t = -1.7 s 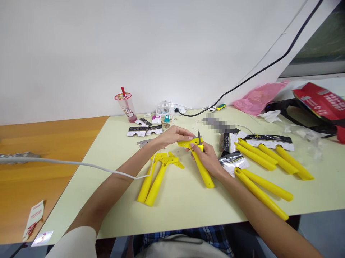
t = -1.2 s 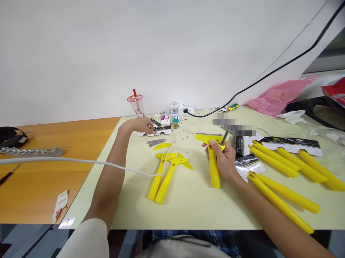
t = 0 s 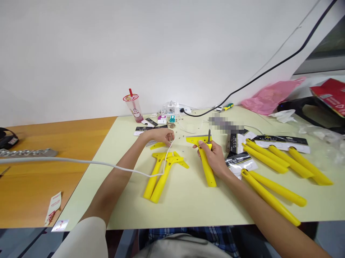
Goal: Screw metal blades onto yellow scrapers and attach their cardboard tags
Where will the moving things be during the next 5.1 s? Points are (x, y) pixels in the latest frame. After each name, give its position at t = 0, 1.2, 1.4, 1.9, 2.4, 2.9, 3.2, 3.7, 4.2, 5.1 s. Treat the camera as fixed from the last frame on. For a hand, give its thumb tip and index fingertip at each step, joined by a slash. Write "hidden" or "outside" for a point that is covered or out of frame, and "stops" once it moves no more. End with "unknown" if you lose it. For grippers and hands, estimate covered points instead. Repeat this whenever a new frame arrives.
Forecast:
green and yellow screwdriver: (209, 144) (205, 144) (206, 144) (205, 144) (203, 145) (207, 143) (206, 144) (203, 145) (200, 147) (205, 144)
left hand: (170, 146)/(172, 141) (169, 138)/(171, 136) (184, 137)/(183, 135) (192, 144)/(191, 142) (190, 147)/(192, 141) (174, 133)/(172, 132) (168, 148)/(169, 146) (175, 140)/(173, 139) (197, 147)/(195, 146) (195, 138)/(194, 137)
right hand: (198, 140)/(197, 147) (195, 141)/(194, 148) (195, 141)/(194, 148) (194, 141)/(194, 149) (192, 144)/(193, 150) (196, 140)/(196, 147) (195, 140)/(196, 146) (192, 143)/(192, 149) (188, 149)/(189, 154) (194, 143)/(194, 148)

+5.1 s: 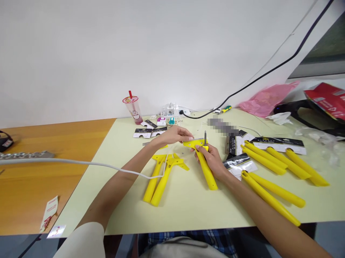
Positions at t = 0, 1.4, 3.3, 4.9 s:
yellow scraper with metal blade: (203, 161) (204, 161) (132, 123) (139, 148)
green and yellow screwdriver: (205, 146) (208, 146) (222, 122) hidden
left hand: (195, 140)/(194, 139) (167, 133)/(168, 133) (137, 123)/(134, 101) (140, 147)/(138, 132)
right hand: (194, 145)/(194, 150) (196, 143)/(196, 148) (207, 123)/(215, 123) unknown

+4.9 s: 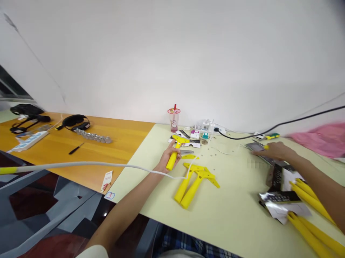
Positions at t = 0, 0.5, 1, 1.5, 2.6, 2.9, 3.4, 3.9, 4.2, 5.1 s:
yellow scraper with metal blade: (175, 152) (180, 155) (181, 155) (179, 155) (179, 156) (179, 157) (184, 161) stops
green and yellow screwdriver: hidden (230, 151) (213, 150) (217, 151) (222, 148) (227, 148) (210, 145) (200, 147) (202, 145) (203, 145)
left hand: (179, 151)/(176, 138) (183, 155)/(181, 142) (184, 155)/(182, 141) (182, 155)/(181, 141) (183, 156)/(182, 141) (183, 156)/(182, 142) (189, 161)/(190, 147) (190, 163)/(191, 149) stops

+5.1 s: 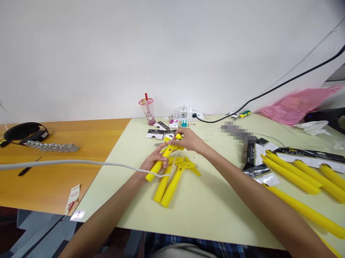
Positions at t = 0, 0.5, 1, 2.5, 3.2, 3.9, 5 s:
green and yellow screwdriver: (178, 136) (183, 124) (181, 130) (175, 132) (172, 133) (172, 134) (172, 138)
left hand: (166, 159)/(170, 142) (162, 154)/(162, 139) stops
right hand: (166, 142)/(175, 141) (182, 129)/(178, 117) (178, 132)/(179, 131) (174, 134)/(174, 131) (171, 135)/(171, 131) (171, 135)/(170, 132) (168, 138)/(167, 130)

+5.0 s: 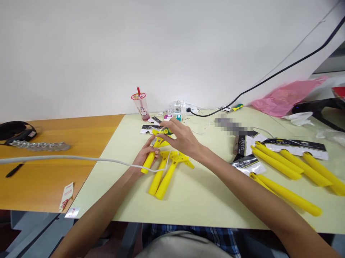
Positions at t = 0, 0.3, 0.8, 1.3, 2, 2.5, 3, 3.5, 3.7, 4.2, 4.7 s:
green and yellow screwdriver: (164, 132) (167, 125) (167, 127) (168, 126) (197, 124) (198, 124) (197, 112) (178, 122) stops
right hand: (160, 132)/(159, 125) (166, 129)/(162, 122) (166, 131)/(167, 126) (164, 130)/(166, 126) (196, 124)/(196, 122) (196, 125)/(195, 122) (194, 115)/(195, 109) (175, 125)/(175, 120) stops

